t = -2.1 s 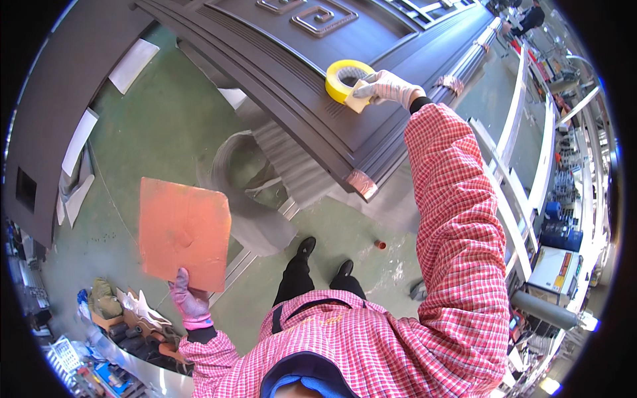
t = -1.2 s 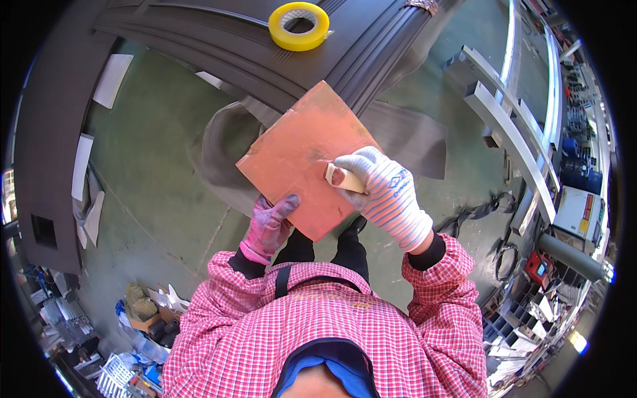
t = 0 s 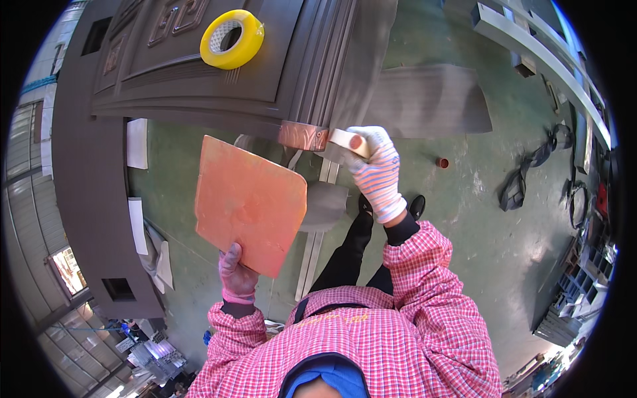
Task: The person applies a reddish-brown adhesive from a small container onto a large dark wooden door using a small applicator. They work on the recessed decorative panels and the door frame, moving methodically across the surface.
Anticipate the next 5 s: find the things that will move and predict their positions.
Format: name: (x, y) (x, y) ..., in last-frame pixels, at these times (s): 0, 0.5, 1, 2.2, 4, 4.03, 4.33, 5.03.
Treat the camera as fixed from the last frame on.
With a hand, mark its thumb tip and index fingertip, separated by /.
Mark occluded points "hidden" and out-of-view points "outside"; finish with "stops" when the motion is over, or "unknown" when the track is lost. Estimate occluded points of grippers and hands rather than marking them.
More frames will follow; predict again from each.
square copper-stained palette board: (249, 205) (248, 207) (247, 206) (244, 219) (236, 238) (235, 237) (233, 233) (272, 135)
small wooden-handled brush: (347, 141) (341, 136) (337, 152) (334, 147) (320, 90) (321, 95) (344, 115) (436, 46)
left hand: (234, 247)/(231, 219) (233, 248)/(230, 221) (231, 247)/(230, 221) (233, 262)/(228, 238) (238, 278)/(234, 263) (238, 278)/(233, 262) (234, 275)/(229, 257) (260, 189)/(253, 161)
right hand: (339, 150)/(344, 134) (334, 145)/(341, 130) (333, 160)/(344, 144) (333, 155)/(332, 137) (329, 115)/(319, 99) (331, 115)/(321, 99) (351, 123)/(338, 105) (441, 67)/(436, 35)

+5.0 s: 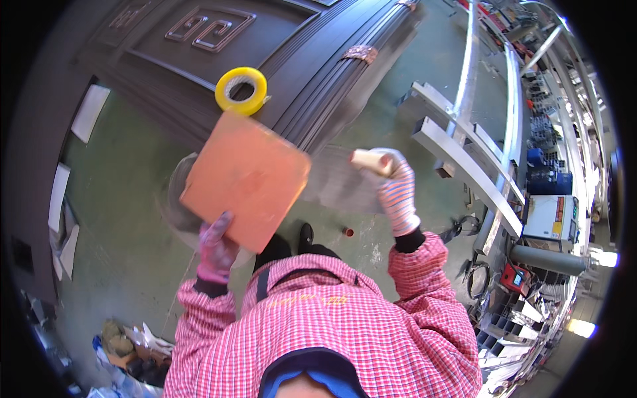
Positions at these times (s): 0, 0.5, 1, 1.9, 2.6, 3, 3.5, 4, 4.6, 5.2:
square copper-stained palette board: (246, 181) (290, 138) (267, 118) (280, 89) (281, 88) (282, 95) (274, 122) (279, 120) (299, 85) (316, 72)
small wooden-handled brush: (371, 161) (333, 135) (393, 72) (373, 82) (372, 68) (363, 63) (344, 57) (353, 53) (379, 62) (346, 65)
left hand: (227, 216)/(223, 193) (279, 169)/(275, 148) (255, 149)/(247, 139) (271, 101)/(260, 98) (271, 101)/(261, 97) (274, 114)/(261, 113) (271, 154)/(253, 154) (273, 153)/(256, 152) (295, 105)/(286, 105) (325, 95)/(310, 88)
right hand: (369, 174)/(374, 156) (331, 144)/(331, 128) (385, 76)/(392, 69) (373, 87)/(376, 76) (369, 72)/(373, 64) (362, 70)/(362, 62) (349, 61)/(347, 55) (355, 57)/(352, 52) (381, 66)/(378, 57) (350, 70)/(342, 57)

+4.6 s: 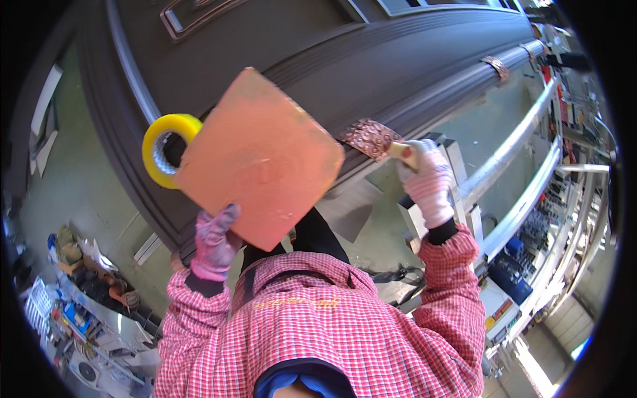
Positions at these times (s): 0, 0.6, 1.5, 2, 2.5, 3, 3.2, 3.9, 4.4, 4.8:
square copper-stained palette board: (259, 159) (285, 161) (252, 158) (256, 158) (257, 153) (277, 169) (306, 216) (298, 229) (286, 224) (317, 253)
small wooden-handled brush: (401, 152) (331, 178) (397, 139) (390, 171) (390, 161) (392, 180) hidden hidden hidden hidden
small reddish-brown cup: (293, 240) (293, 240) (293, 240) (293, 240) (293, 240) (293, 240) (293, 240) (293, 240) (289, 235) (312, 260)
left hand: (233, 208)/(231, 184) (272, 220)/(265, 183) (230, 209)/(222, 185) (227, 202)/(222, 175) (229, 195)/(227, 165) (243, 212)/(245, 175) (265, 241)/(271, 210) (285, 246)/(285, 217) (279, 239)/(279, 216) (300, 269)/(300, 249)
right hand: (400, 159)/(405, 147) (334, 186)/(331, 164) (392, 145)/(399, 134) (383, 173)/(394, 162) (382, 159)/(393, 157) (382, 180)/(390, 175) (317, 219)/(322, 202) (282, 246)/(301, 254) (281, 234)/(293, 238) (305, 261)/(317, 261)

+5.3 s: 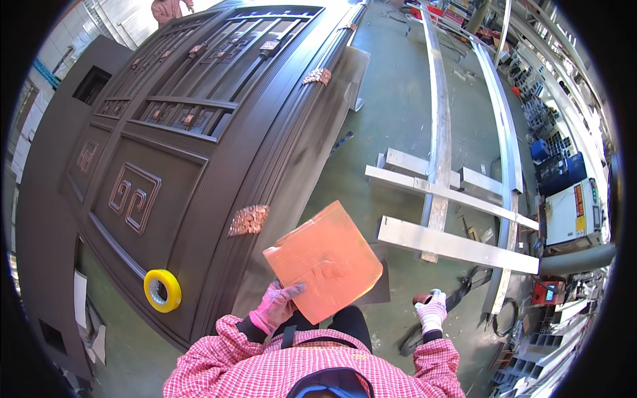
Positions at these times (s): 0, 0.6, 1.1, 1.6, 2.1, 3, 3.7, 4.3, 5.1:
square copper-stained palette board: (323, 262) (258, 164) (251, 127) (273, 90) (297, 78) (289, 101) (261, 113) (263, 112) (251, 134)
small wooden-handled brush: hidden hidden hidden hidden hidden (321, 78) (337, 98) (330, 80) (312, 84)
small reddish-brown cup: (421, 299) (357, 89) (287, 75) (285, 61) stops
left hand: (300, 287)/(305, 273) (247, 191)/(242, 183) (244, 147)/(237, 148) (274, 101)/(267, 106) (291, 91)/(286, 93) (283, 112)/(277, 114) (252, 115)/(252, 123) (254, 115)/(250, 123) (249, 145)/(245, 154)
right hand: (417, 306)/(433, 292) (360, 93)/(356, 70) (291, 80)/(281, 66) (294, 78)/(284, 76) (315, 77)/(312, 77) (323, 85)/(315, 72) (334, 101)/(338, 95) (329, 84)/(329, 75) (313, 87)/(311, 83)

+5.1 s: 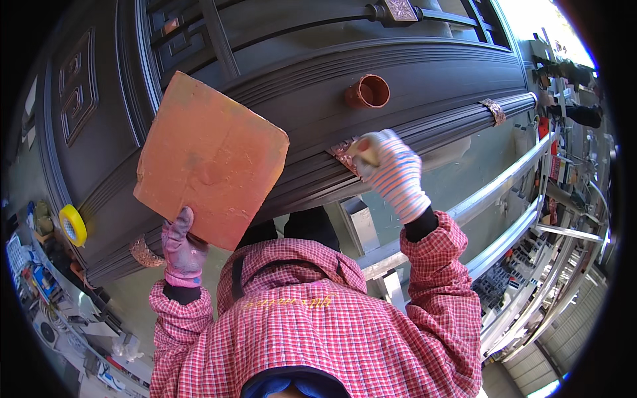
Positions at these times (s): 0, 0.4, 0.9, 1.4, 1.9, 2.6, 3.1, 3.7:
square copper-stained palette board: (211, 159) (210, 160) (225, 153) (230, 152) (308, 168) (448, 139) (431, 97) (417, 97)
small wooden-handled brush: (363, 151) (384, 159) (366, 191) (390, 176) (429, 200) (483, 170) (507, 119) (489, 100)
left hand: (182, 211)/(185, 184) (181, 211)/(182, 184) (189, 200)/(191, 172) (186, 195)/(192, 171) (265, 210)/(271, 177) (437, 172)/(431, 150) (419, 128)/(409, 110) (412, 133)/(397, 117)
right hand: (358, 157)/(364, 146) (378, 162)/(386, 150) (366, 198)/(374, 182) (382, 178)/(398, 172) (417, 202)/(431, 195) (480, 177)/(487, 163) (503, 122)/(507, 115) (487, 105)/(487, 97)

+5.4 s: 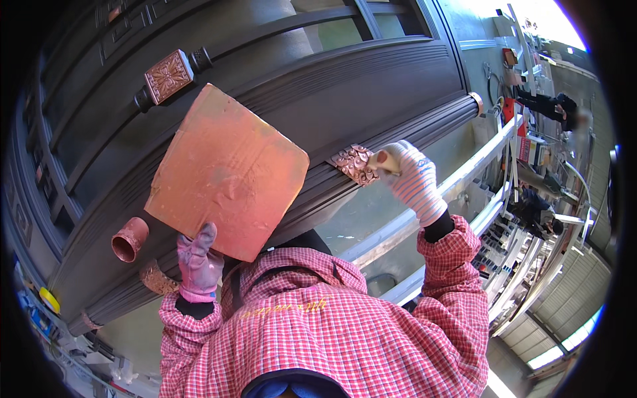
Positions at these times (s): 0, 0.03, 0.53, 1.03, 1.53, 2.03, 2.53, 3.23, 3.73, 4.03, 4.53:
square copper-stained palette board: (228, 172) (228, 172) (238, 177) (248, 181) (261, 183) (274, 180) (281, 177) (284, 203) (346, 182) (407, 162) (413, 126)
small wooden-handled brush: (383, 160) (378, 166) (365, 178) (378, 177) (378, 171) (368, 185) (375, 179) (391, 211) (381, 216) (447, 183) (472, 119)
left hand: (205, 228)/(202, 203) (206, 228)/(202, 203) (214, 231)/(210, 203) (222, 232)/(215, 201) (233, 233)/(227, 201) (247, 228)/(236, 192) (254, 223)/(246, 189) (259, 246)/(255, 213) (326, 230)/(320, 195) (392, 199)/(384, 170) (407, 157)/(394, 130)
right hand: (377, 170)/(378, 155) (377, 173)/(377, 157) (371, 182)/(373, 166) (379, 180)/(388, 171) (379, 177)/(388, 166) (363, 185)/(374, 180) (365, 177)/(375, 174) (376, 212)/(392, 202) (382, 218)/(391, 208) (442, 187)/(453, 182) (468, 115)/(472, 116)

